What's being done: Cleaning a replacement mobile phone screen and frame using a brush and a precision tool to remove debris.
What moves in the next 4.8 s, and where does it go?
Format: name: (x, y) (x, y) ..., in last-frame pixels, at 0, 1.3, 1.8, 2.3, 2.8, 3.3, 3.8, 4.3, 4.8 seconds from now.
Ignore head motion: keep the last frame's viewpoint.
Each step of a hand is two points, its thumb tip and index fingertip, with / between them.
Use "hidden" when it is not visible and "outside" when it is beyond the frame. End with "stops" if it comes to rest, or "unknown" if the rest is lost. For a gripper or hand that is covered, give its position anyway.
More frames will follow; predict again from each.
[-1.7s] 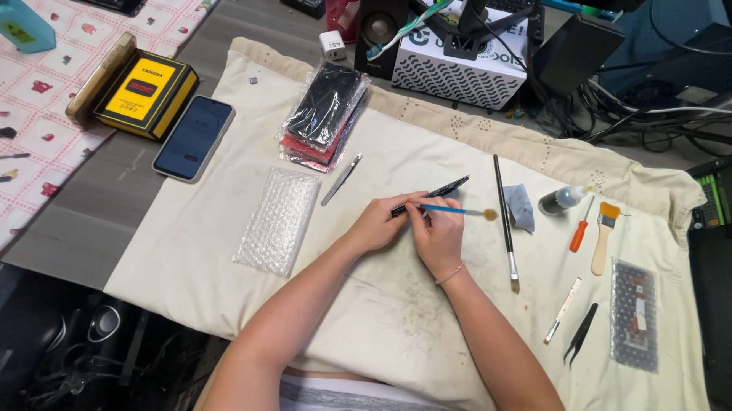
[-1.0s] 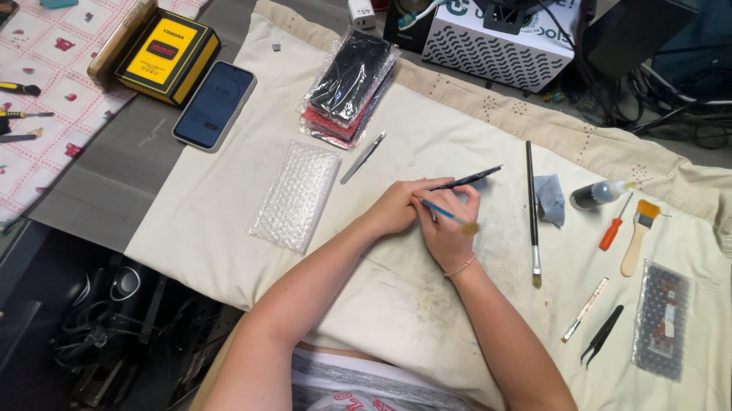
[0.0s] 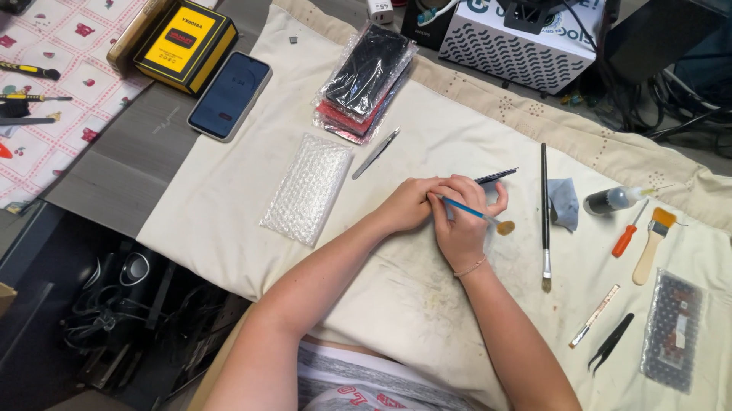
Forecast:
blue-handled paintbrush: (471, 212) (463, 207) (473, 205) (503, 188) (547, 174) (573, 170) (578, 173) (548, 187) (572, 161)
left hand: (433, 197)/(458, 189) (431, 197)/(464, 167) (434, 197)/(462, 185) (446, 192)/(463, 179) (445, 189)/(461, 176) (444, 188)/(460, 174) (442, 192)/(455, 158) (450, 201)/(463, 168) (451, 211)/(465, 176)
right hand: (429, 193)/(431, 190) (428, 192)/(433, 189) (434, 189)/(438, 188) (454, 180)/(457, 182) (491, 169)/(491, 172) (510, 162)/(508, 162) (516, 161)/(511, 161) (506, 161)/(506, 162) (508, 163)/(505, 167)

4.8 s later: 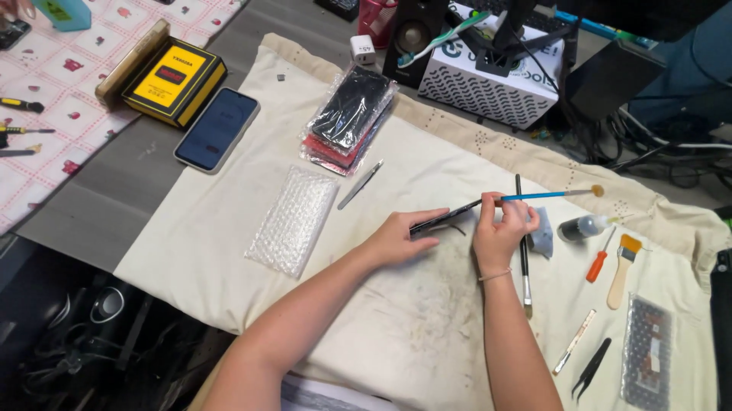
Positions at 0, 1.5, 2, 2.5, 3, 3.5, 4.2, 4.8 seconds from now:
blue-handled paintbrush: (544, 195) (515, 205) (506, 205) (474, 239) (505, 226) (467, 234) (429, 265) (445, 253)
left hand: (434, 242)/(447, 209) (427, 229)/(453, 209) (428, 229)/(453, 209) (427, 230)/(448, 209) (428, 231)/(451, 210) (428, 230)/(450, 211) (426, 239)/(446, 201) (422, 235)/(441, 214)
right hand: (487, 196)/(484, 200) (472, 201)/(474, 204) (467, 206)/(469, 208) (446, 215)/(446, 210) (456, 215)/(454, 211) (427, 222)/(427, 221) (407, 231)/(406, 226) (409, 227)/(408, 225)

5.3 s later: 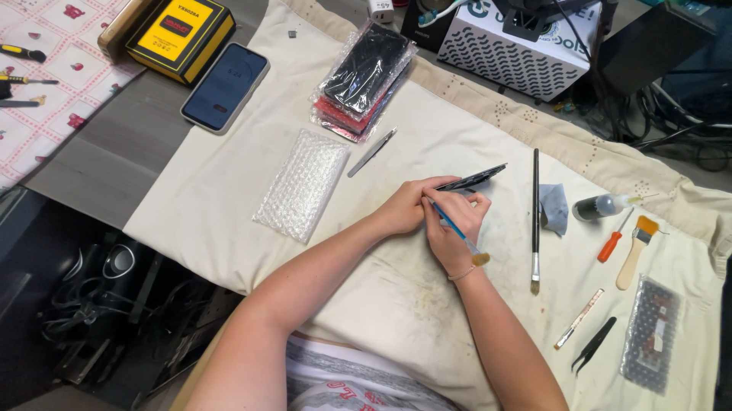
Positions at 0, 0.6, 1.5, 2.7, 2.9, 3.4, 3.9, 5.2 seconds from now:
blue-handled paintbrush: (453, 227) (468, 215) (513, 198) (570, 178) (575, 176) (576, 182) (579, 180) (468, 209)
right hand: (426, 193)/(424, 191) (425, 195)/(427, 191) (462, 184)/(459, 179) (511, 170)/(508, 167) (514, 170)/(512, 168) (510, 168)/(511, 165) (507, 169)/(507, 166) (423, 189)/(424, 187)

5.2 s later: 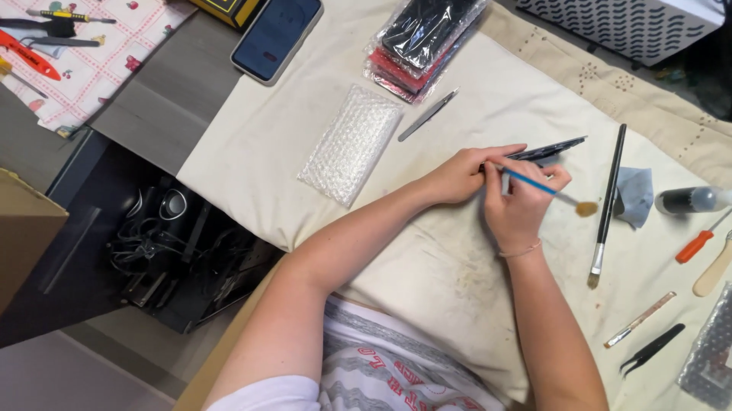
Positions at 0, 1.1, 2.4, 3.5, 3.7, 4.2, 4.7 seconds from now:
blue-handled paintbrush: (538, 186) (674, 190) (662, 184) (569, 234) (567, 223) (598, 208) (620, 203)
thin black phone screen frame: (535, 154) (518, 159) (511, 178) stops
left hand: (491, 171)/(527, 146) (530, 177)/(527, 102) (524, 178)/(544, 154) (514, 177)/(536, 151) (513, 176)/(539, 150) (510, 176)/(541, 151) (520, 174)/(542, 150)
right hand: (487, 159)/(489, 157) (563, 154)/(562, 154) (553, 162)/(548, 157) (494, 186)/(493, 182) (499, 182)/(500, 176) (516, 174)/(514, 170) (542, 164)/(542, 156)

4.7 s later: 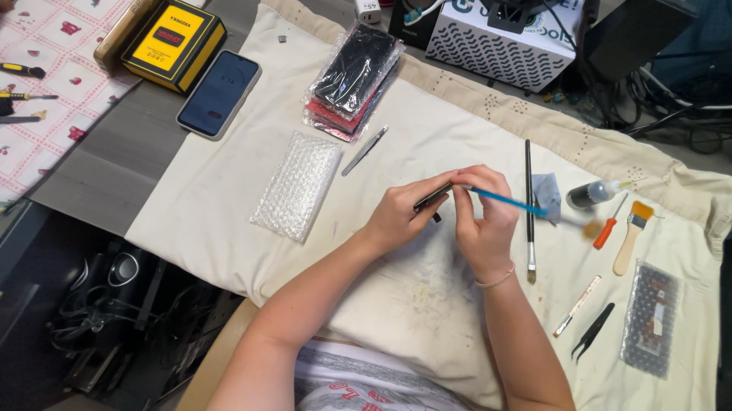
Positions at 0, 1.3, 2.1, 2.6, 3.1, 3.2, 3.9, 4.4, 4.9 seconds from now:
blue-handled paintbrush: (523, 207) (537, 191) (500, 221) (489, 235) (509, 208) (525, 199) (553, 176) (546, 200) (545, 191)
right hand: (458, 184)/(456, 177) (465, 181)/(459, 177) (435, 200)/(430, 196) (427, 205)/(423, 201) (445, 189)/(442, 186) (451, 186)/(447, 184) (469, 176)/(465, 173) (473, 177)/(467, 171) (474, 179)/(468, 177)

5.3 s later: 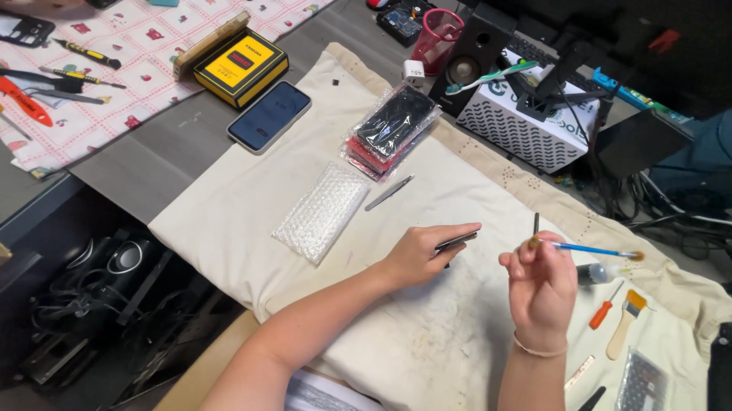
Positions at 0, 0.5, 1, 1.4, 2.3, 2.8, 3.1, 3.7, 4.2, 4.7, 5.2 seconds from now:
blue-handled paintbrush: (587, 249) (563, 248) (560, 252) (534, 268) (522, 285) (505, 288) (500, 283) (526, 269) (529, 265) (545, 257) (558, 248)
right hand: (541, 241)/(533, 236) (493, 236)/(487, 233) (485, 236)/(481, 234) (470, 242)/(464, 236) (451, 247)/(447, 239) (452, 246)/(448, 238) (450, 246)/(445, 238) (466, 246)/(462, 240) (466, 242)/(459, 237) (485, 233)/(478, 229) (487, 231)/(482, 227)

